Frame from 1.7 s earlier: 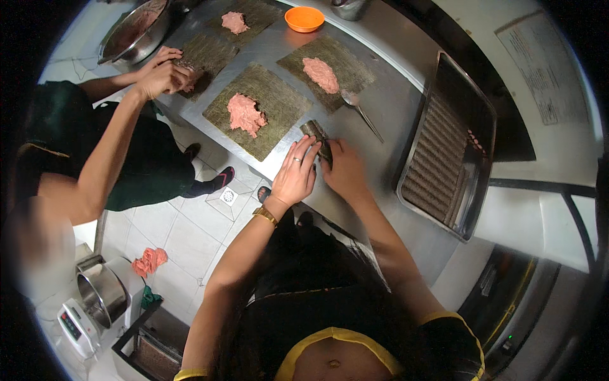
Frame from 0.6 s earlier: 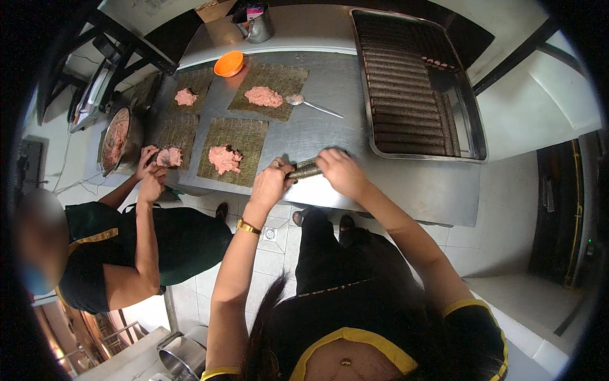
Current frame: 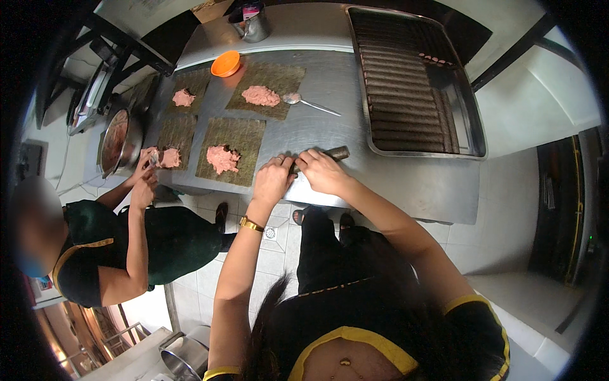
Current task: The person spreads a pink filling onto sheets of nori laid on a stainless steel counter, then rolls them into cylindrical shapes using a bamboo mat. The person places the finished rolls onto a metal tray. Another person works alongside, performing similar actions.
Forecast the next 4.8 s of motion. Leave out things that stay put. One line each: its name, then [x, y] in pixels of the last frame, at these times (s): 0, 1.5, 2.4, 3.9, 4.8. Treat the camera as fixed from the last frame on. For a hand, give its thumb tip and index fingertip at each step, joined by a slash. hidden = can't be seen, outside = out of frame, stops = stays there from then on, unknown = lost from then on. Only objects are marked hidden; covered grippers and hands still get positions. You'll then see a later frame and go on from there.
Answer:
rolled nori cylinder: [312, 162] [305, 165] [299, 168] [311, 162] [319, 156]
metal spoon: [310, 104] [310, 104] [332, 108] [253, 149] [245, 157]
left hand: [292, 177]/[290, 159] [292, 175]/[290, 161] [333, 166]/[328, 152] [327, 169]/[318, 154] [335, 161]/[324, 152]
right hand: [310, 172]/[300, 162] [328, 164]/[322, 155] [347, 115]/[341, 109] [266, 132]/[261, 135] [244, 152]/[245, 151]

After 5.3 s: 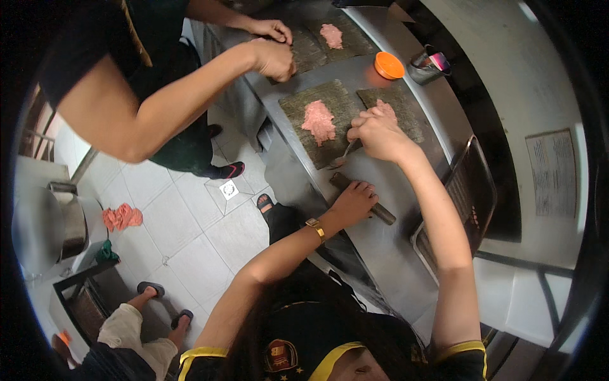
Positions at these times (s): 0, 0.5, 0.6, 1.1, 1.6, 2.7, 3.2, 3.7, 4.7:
rolled nori cylinder: [364, 198] [355, 193] [354, 192] [350, 191] [339, 210] [444, 222] [438, 250] stops
metal spoon: [347, 150] [391, 165] [390, 164] [394, 171] stops
left hand: [367, 215]/[373, 197] [334, 192]/[343, 174] [331, 188]/[339, 172] [322, 189]/[327, 176] [315, 206]/[311, 207] [348, 187]/[346, 184] [337, 217]/[338, 211] [340, 225]/[340, 219] [314, 233]/[313, 226]
right hand: [367, 142]/[354, 139] [389, 171]/[387, 167] [388, 171]/[389, 167] [339, 196]/[338, 182] [336, 217]/[328, 208] [439, 236]/[444, 225] [439, 248]/[442, 247] [445, 248]/[444, 247] [458, 243]/[454, 233]

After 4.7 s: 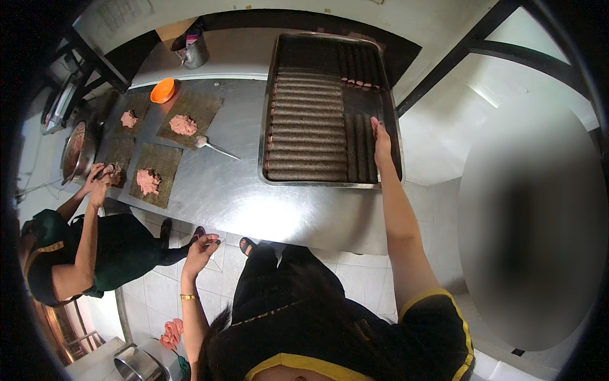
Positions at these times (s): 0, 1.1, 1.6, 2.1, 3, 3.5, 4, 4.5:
metal spoon: [217, 149] [217, 149] [217, 148] [228, 152] [226, 175] [220, 182] [217, 194] [218, 201]
nori sheet with pink filling: [189, 119] [189, 119] [189, 119] [185, 121] [200, 175] stops
left hand: [216, 243]/[217, 238] [212, 239]/[212, 235] [189, 149]/[189, 150] [197, 133]/[195, 138] [193, 190]/[191, 181] [192, 192]/[196, 179] stops
right hand: [381, 122]/[373, 118] [377, 117]/[375, 115] [232, 154]/[229, 139] [247, 158]/[245, 154] [252, 186]/[240, 173] [245, 189]/[232, 178] [236, 203]/[229, 191] [239, 211]/[228, 196]

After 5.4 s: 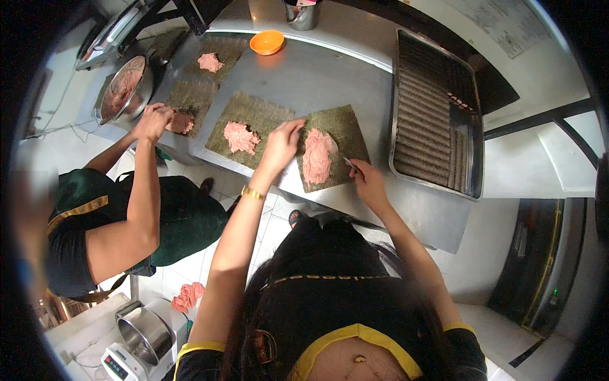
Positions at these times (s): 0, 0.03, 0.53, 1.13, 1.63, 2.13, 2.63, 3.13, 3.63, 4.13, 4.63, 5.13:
metal spoon: [346, 160] [346, 156] [332, 157] [311, 153] [324, 149] [329, 126] [339, 135] [342, 149] [338, 135] [330, 134] [331, 124] [343, 129]
left hand: [294, 134]/[302, 121] [303, 129]/[311, 118] [342, 132]/[348, 132] [346, 131]/[348, 133] [350, 132]/[350, 132] [353, 170]/[356, 148] [366, 202]/[354, 170] [373, 199]/[365, 174] [373, 194]/[366, 168] stops
right hand: [357, 173]/[349, 160] [356, 172]/[350, 161] [336, 176]/[335, 158] [311, 174]/[317, 157] [324, 165]/[323, 148] [339, 141]/[332, 127] [346, 148]/[339, 135] [359, 158]/[346, 147] [354, 142]/[341, 132] [347, 144]/[335, 130] [338, 131]/[339, 124] [358, 135]/[347, 124]

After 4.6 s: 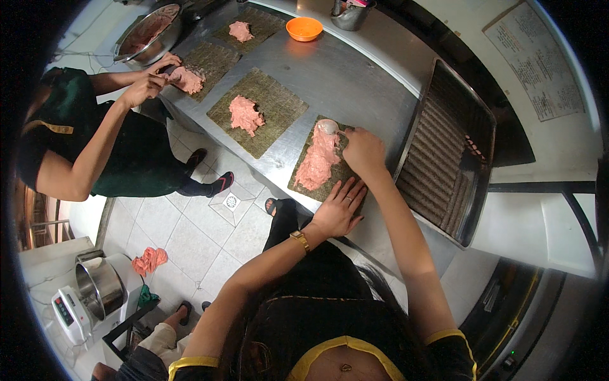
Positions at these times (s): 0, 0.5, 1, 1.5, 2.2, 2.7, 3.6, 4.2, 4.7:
metal spoon: [342, 132] [353, 142] [336, 139] [350, 123] [358, 132] [347, 150] [345, 137] [343, 133] [341, 128]
right hand: [347, 142]/[350, 135] [365, 152]/[358, 138] [340, 151]/[342, 136] [355, 133]/[356, 126] [366, 141]/[366, 135] [360, 165]/[356, 146] [357, 146]/[354, 137] [346, 145]/[351, 140] [341, 145]/[347, 135]

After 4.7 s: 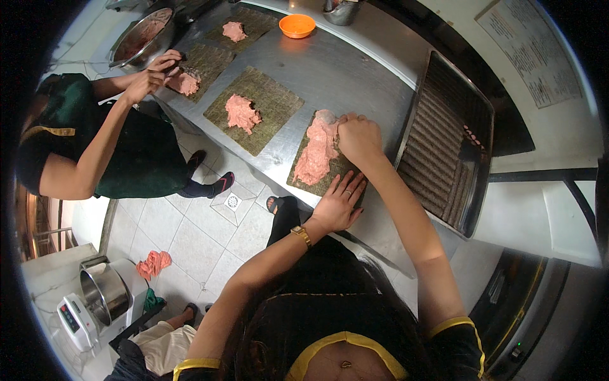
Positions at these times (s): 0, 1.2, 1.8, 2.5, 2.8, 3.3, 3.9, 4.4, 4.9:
metal spoon: [338, 122] [348, 148] [323, 164] [340, 156] [333, 167] [320, 180] [332, 180] [325, 182] [337, 180]
left hand: [361, 210]/[362, 182] [359, 212]/[358, 187] [360, 211]/[362, 184] [361, 210]/[361, 189] [359, 212]/[358, 188] [357, 209]/[360, 186] [358, 216]/[357, 192] [358, 215]/[357, 195] [361, 211]/[358, 190]
right hand: [339, 139]/[344, 129] [355, 162]/[357, 155] [334, 174]/[336, 173] [349, 162]/[352, 161] [344, 172]/[346, 171] [332, 191]/[333, 187] [344, 187]/[342, 178] [341, 189]/[337, 180] [353, 182]/[349, 181]

